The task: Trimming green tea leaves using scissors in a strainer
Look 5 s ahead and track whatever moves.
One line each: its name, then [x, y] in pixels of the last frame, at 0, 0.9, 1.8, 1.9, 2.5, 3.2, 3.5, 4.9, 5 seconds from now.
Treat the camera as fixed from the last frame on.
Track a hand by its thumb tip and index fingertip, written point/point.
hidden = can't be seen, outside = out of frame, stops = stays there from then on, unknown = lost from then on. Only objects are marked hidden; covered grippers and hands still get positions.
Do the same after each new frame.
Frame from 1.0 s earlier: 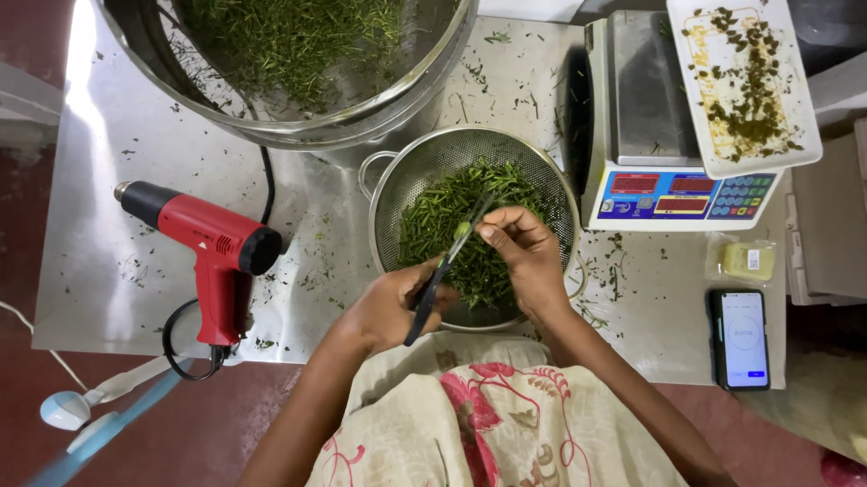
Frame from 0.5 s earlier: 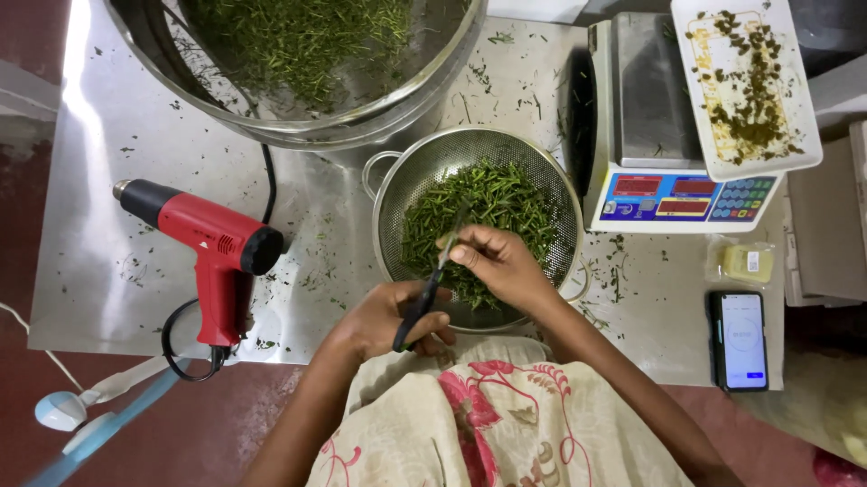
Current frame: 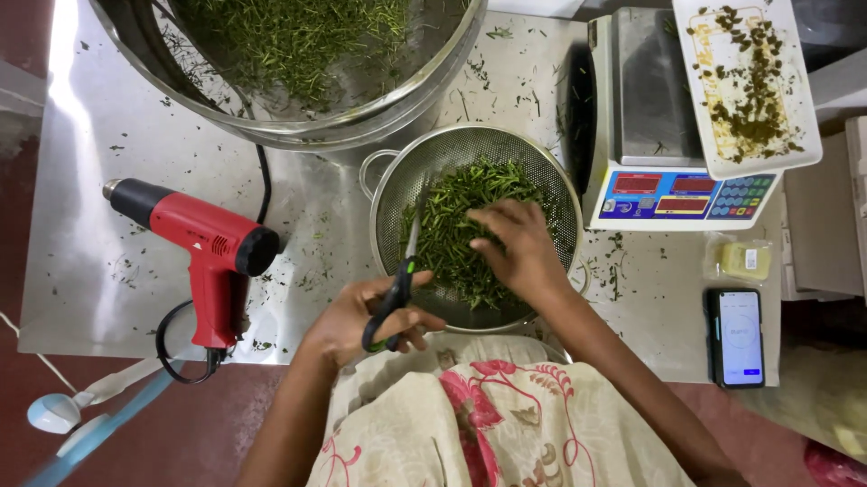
black-handled scissors: [405, 275] [393, 273] [391, 270] [391, 268] [424, 260] [474, 273] stops
small green tea sprig: hidden hidden hidden hidden [500, 241] [509, 254] [512, 252] stops
left hand: [420, 319]/[432, 280] [401, 303]/[409, 277] [400, 300]/[407, 277] [399, 301]/[408, 278] [430, 315]/[425, 263] [456, 324]/[456, 239] [451, 321]/[454, 235] [440, 304]/[462, 239] [447, 310]/[461, 243]
right hand: [474, 245]/[468, 217] [451, 282]/[433, 206] [452, 269]/[451, 270] [467, 304]/[463, 303] [498, 243]/[492, 231] [509, 250]/[509, 249] [510, 249]/[507, 245] [519, 256]/[523, 242] [519, 256]/[525, 243]

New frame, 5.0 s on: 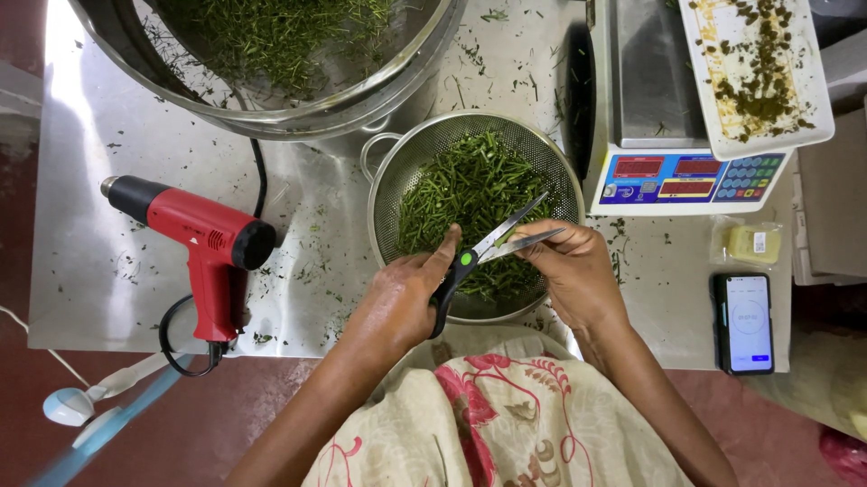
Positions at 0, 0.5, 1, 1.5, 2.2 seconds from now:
black-handled scissors: [469, 257] [466, 261] [441, 263] [400, 270] [399, 255]
left hand: [440, 299]/[454, 231] [451, 305]/[459, 247] [438, 307]/[451, 281] [417, 310]/[428, 271] [417, 301]/[404, 229]
right hand: [511, 243]/[517, 229] [498, 236]/[504, 234] [484, 247]/[494, 243] [446, 188]/[445, 191] [474, 214]/[478, 200]

